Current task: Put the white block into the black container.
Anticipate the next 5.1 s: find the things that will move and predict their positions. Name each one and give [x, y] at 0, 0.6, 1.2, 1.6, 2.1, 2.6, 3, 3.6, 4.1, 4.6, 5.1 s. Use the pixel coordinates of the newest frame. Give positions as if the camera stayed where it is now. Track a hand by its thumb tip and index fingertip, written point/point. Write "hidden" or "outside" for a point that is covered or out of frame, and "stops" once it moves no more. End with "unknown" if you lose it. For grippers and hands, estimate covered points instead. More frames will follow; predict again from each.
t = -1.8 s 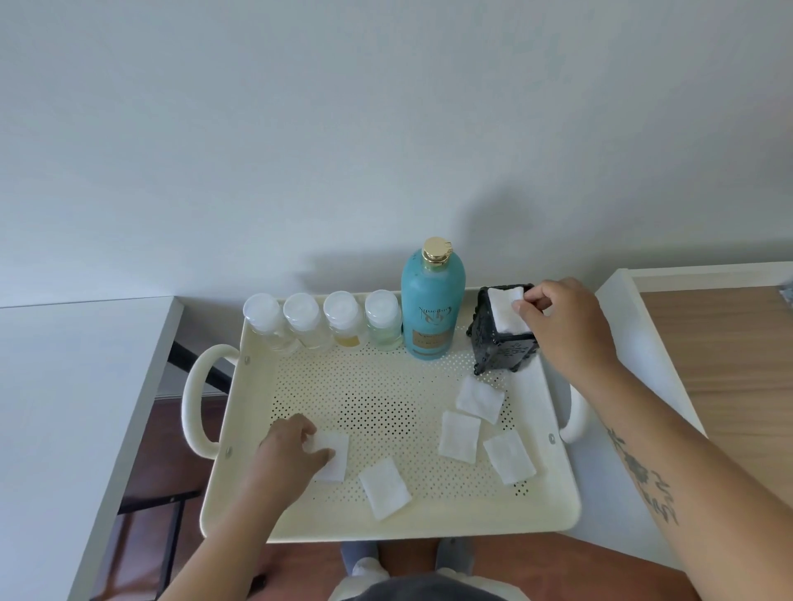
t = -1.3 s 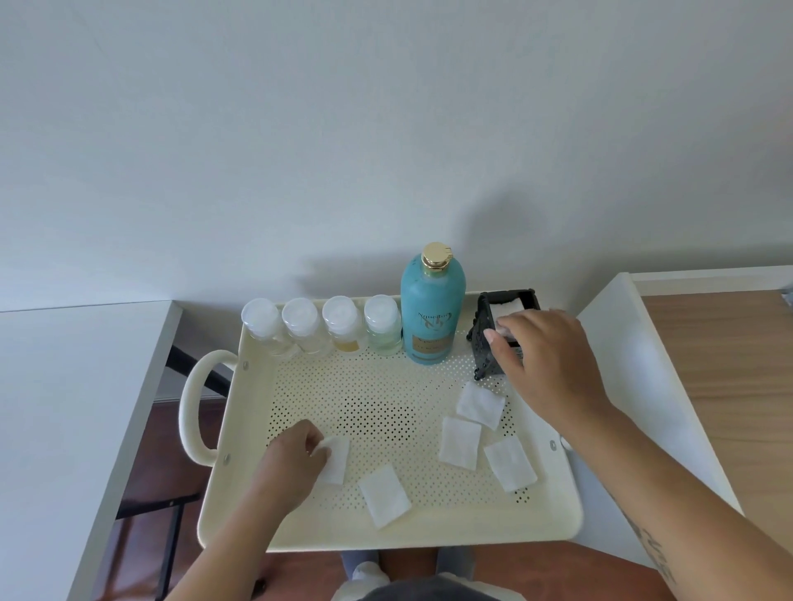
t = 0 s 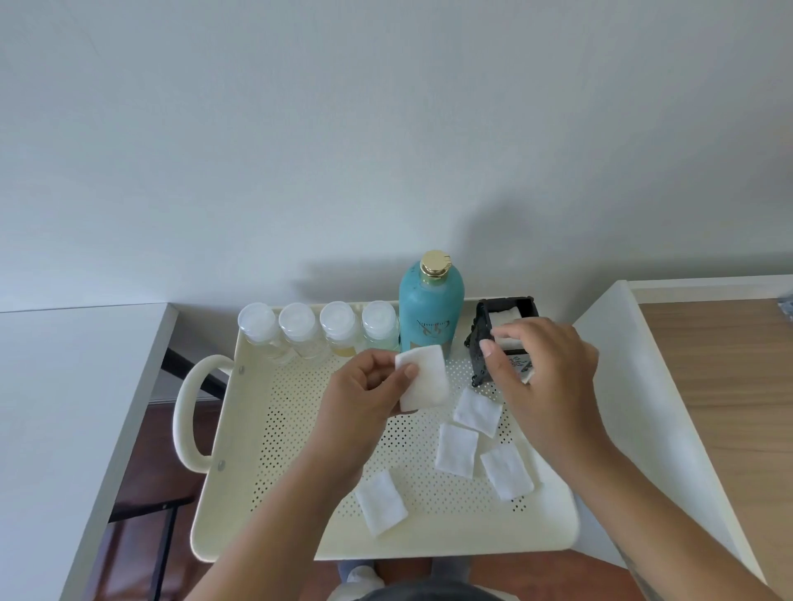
white square cotton pad: [423, 378] [510, 321] [508, 323] [508, 323] [508, 323] [508, 323] [508, 323] hidden hidden hidden hidden
white square cotton pad: [380, 502] [380, 502] [380, 502] [384, 502] [380, 442] [429, 380] [470, 363] [512, 324] stops
left hand: [409, 368]/[411, 367] [404, 394]/[397, 384] [383, 492]/[376, 464] [381, 493]/[377, 471] [371, 440]/[363, 433] [421, 378]/[413, 368] [464, 376]/[449, 350] [451, 445]/[445, 423] [449, 449]/[443, 423] [449, 448]/[446, 425] [449, 440]/[448, 428]
right hand: [486, 344]/[492, 339] [522, 312]/[523, 322] [509, 345]/[511, 334] [490, 357]/[504, 351] [495, 359]/[504, 348] [491, 352]/[493, 335] [485, 358]/[483, 361] [525, 319]/[538, 327] [496, 352]/[504, 347] [497, 342]/[505, 335] [491, 356]/[502, 348]

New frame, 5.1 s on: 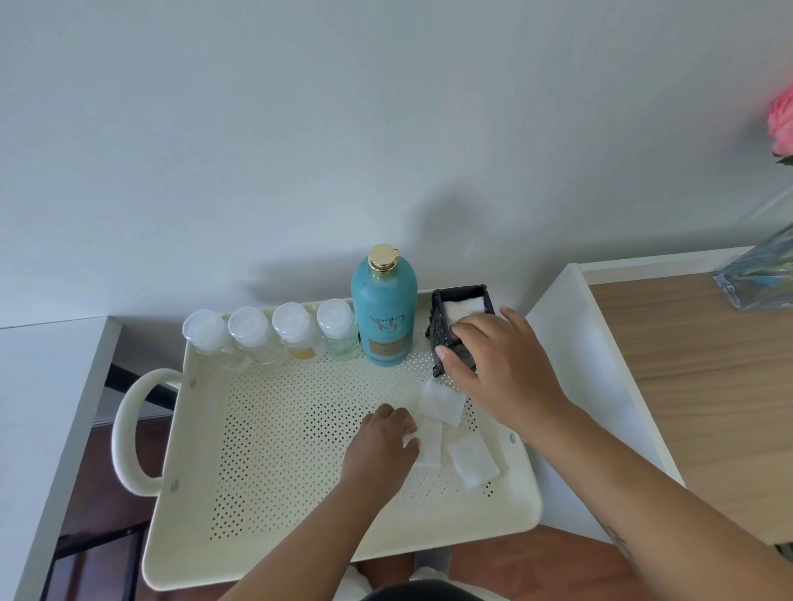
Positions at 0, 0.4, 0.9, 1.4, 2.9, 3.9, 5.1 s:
white square cotton pad: [424, 442] [411, 421] [437, 362] [478, 312] [464, 309] [469, 314] hidden
white square cotton pad: [441, 403] [441, 403] [441, 403] [441, 403] [419, 405] [433, 384] [469, 310]
left hand: [415, 434]/[414, 422] [399, 421]/[400, 407] [428, 365]/[422, 356] [431, 378]/[422, 369] [416, 408]/[411, 373] [436, 385]/[431, 380] [465, 447]/[452, 419]
right hand: [448, 347]/[459, 338] [445, 359]/[457, 334] [464, 348]/[463, 337] [494, 303]/[491, 308] [456, 351]/[459, 328] [452, 394]/[460, 372] [479, 293]/[480, 297]

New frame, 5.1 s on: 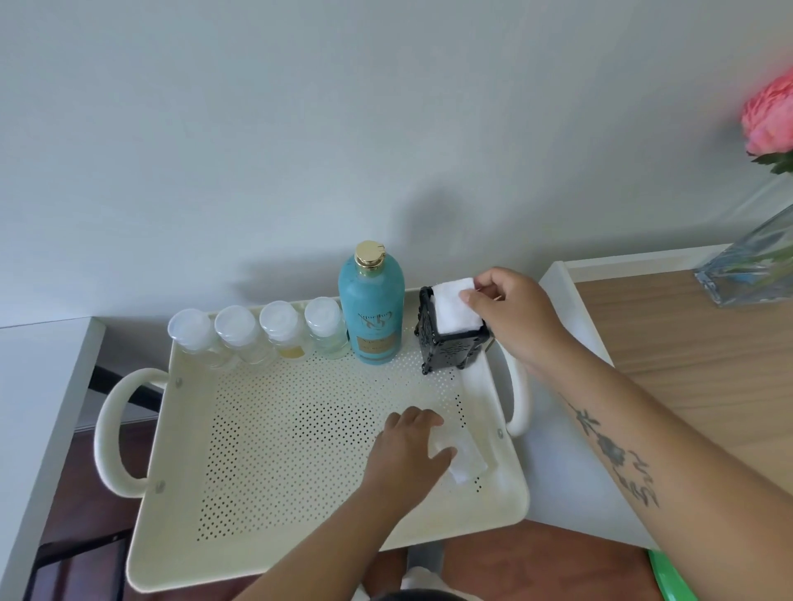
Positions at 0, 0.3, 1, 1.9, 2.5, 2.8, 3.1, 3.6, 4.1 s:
white square cotton pad: [462, 456] [464, 455] [397, 424] [426, 342] [454, 302] stops
left hand: [454, 443]/[441, 415] [454, 447]/[448, 426] [382, 423]/[380, 427] [413, 340]/[419, 343] [369, 421]/[360, 398] [349, 428]/[322, 395] [349, 421]/[319, 389] stops
right hand: [465, 289]/[467, 294] [481, 289]/[485, 269] [443, 340]/[447, 317] [438, 336]/[439, 339] [464, 292]/[469, 291] [467, 293]/[479, 270] [436, 336]/[445, 298] [432, 339]/[444, 306] [431, 350]/[444, 323]

